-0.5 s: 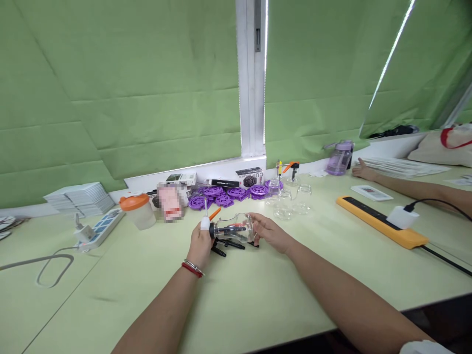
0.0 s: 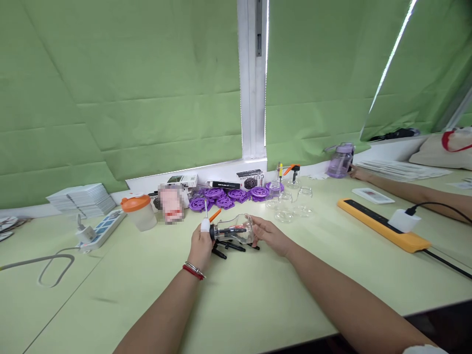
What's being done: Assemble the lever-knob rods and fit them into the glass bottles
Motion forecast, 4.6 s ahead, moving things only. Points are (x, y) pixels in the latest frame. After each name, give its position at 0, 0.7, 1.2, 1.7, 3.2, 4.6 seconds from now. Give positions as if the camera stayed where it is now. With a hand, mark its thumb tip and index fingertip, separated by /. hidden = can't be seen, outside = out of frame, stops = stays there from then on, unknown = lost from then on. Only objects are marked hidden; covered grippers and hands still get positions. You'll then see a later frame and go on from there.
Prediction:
right hand: (252, 227)/(244, 214) (250, 237)/(247, 208) (250, 227)/(245, 213) (252, 235)/(246, 209) (250, 229)/(244, 212) (253, 218)/(245, 220)

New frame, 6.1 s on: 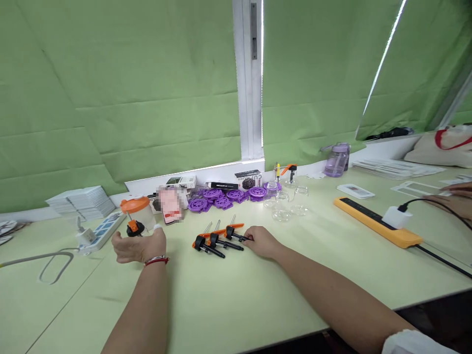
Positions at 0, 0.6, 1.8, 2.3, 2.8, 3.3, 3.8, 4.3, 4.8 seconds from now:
clear glass bottle: (280, 207) (280, 207) (255, 215) (246, 224) (242, 231) stops
black rod with orange lever: (235, 233) (222, 233) (212, 225) (215, 227) (221, 230) stops
left hand: (159, 227)/(120, 229) (225, 228)/(215, 213) (205, 218)/(208, 216) (209, 220)/(212, 219) (214, 221)/(218, 223) stops
right hand: (245, 242)/(246, 243) (237, 239)/(235, 228) (263, 226)/(260, 205) (255, 235)/(246, 214) (249, 240)/(242, 218) (248, 241)/(240, 218) (246, 245)/(244, 215) (246, 231)/(246, 211) (251, 234)/(245, 209)

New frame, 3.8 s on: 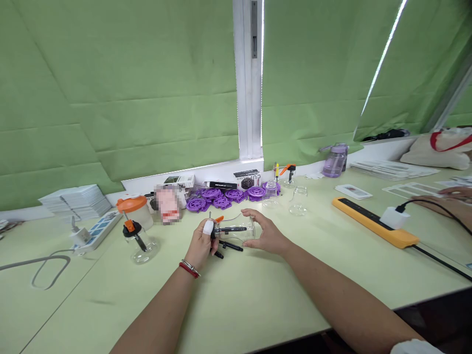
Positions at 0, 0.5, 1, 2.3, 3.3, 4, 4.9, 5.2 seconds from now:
right hand: (245, 245)/(243, 216) (245, 231)/(245, 211) (250, 234)/(244, 209) (248, 231)/(246, 206) (253, 219)/(242, 217) (251, 226)/(243, 211) (248, 230)/(244, 209) (250, 220)/(242, 217)

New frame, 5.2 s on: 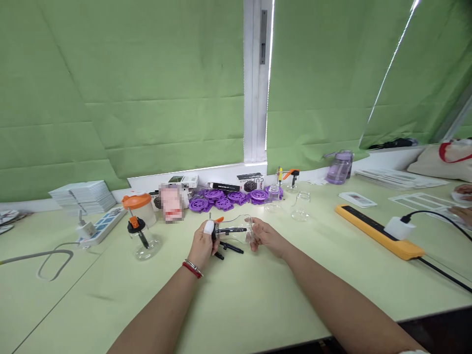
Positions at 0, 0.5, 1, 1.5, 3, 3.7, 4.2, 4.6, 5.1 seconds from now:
clear glass bottle: (239, 230) (239, 229) (238, 229) (236, 227) (236, 229) (236, 230) (215, 230) (179, 227) (167, 233)
black rod with orange lever: (221, 231) (221, 230) (219, 231) (218, 230) (218, 231) (216, 229) (201, 211) (173, 210) (162, 218)
left hand: (213, 223)/(220, 227) (213, 222)/(221, 225) (212, 223)/(220, 226) (210, 221)/(217, 225) (211, 221)/(218, 226) (208, 220)/(212, 215) (213, 224)/(208, 211) (184, 220)/(171, 214) (175, 223)/(160, 222)
right hand: (253, 222)/(244, 219) (251, 225)/(245, 216) (249, 232)/(246, 210) (248, 238)/(247, 208) (247, 237)/(244, 210) (247, 238)/(244, 213) (234, 259)/(233, 224) (251, 226)/(259, 204) (294, 210)/(305, 206)

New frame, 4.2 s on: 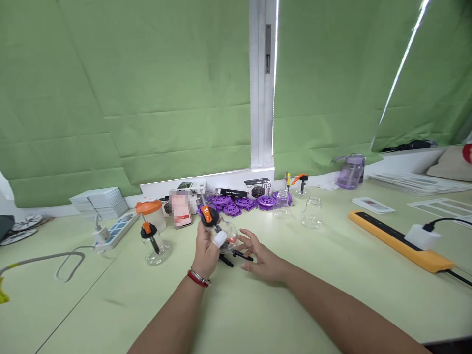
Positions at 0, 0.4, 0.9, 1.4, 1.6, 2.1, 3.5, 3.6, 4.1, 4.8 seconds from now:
clear glass bottle: (225, 236) (189, 233) (177, 238) (166, 240) (164, 241) (169, 241) stops
black rod with orange lever: (211, 217) (183, 216) (173, 223) (161, 225) stops
clear glass bottle: (312, 213) (312, 213) (313, 210) (311, 210) (311, 209) (319, 206) (273, 218) (272, 219) (267, 228) (260, 233)
black rod with orange lever: (237, 254) (237, 254) (237, 254) (237, 254) (237, 254) (237, 254) (230, 225) (229, 225) (240, 230) (245, 233)
left hand: (223, 230)/(217, 217) (194, 226)/(180, 219) (184, 228)/(170, 227) (178, 232)/(160, 228) (175, 232)/(152, 230) (223, 245)/(222, 223) (223, 232)/(217, 220) (223, 232)/(216, 220) (231, 239)/(227, 225) (235, 239)/(234, 227)
right hand: (243, 266)/(242, 230) (260, 233)/(267, 210) (304, 217)/(315, 212) (303, 219)/(324, 213) (301, 220)/(319, 213) (301, 212)/(324, 211) (273, 227)/(276, 213) (275, 224)/(276, 214) (271, 224)/(268, 218) (265, 228)/(261, 221)

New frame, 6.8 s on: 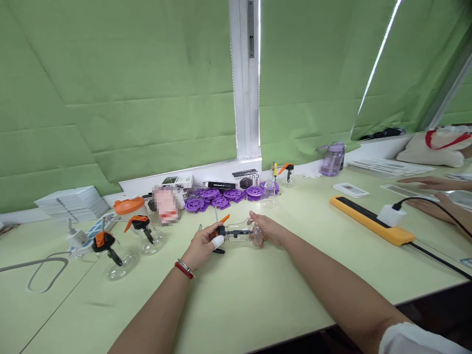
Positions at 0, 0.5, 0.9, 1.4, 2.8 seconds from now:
clear glass bottle: (246, 234) (240, 223) stops
right hand: (252, 212)/(248, 223) (252, 221)/(246, 208) (253, 211)/(248, 224) (253, 216)/(248, 220) (251, 215)/(245, 220)

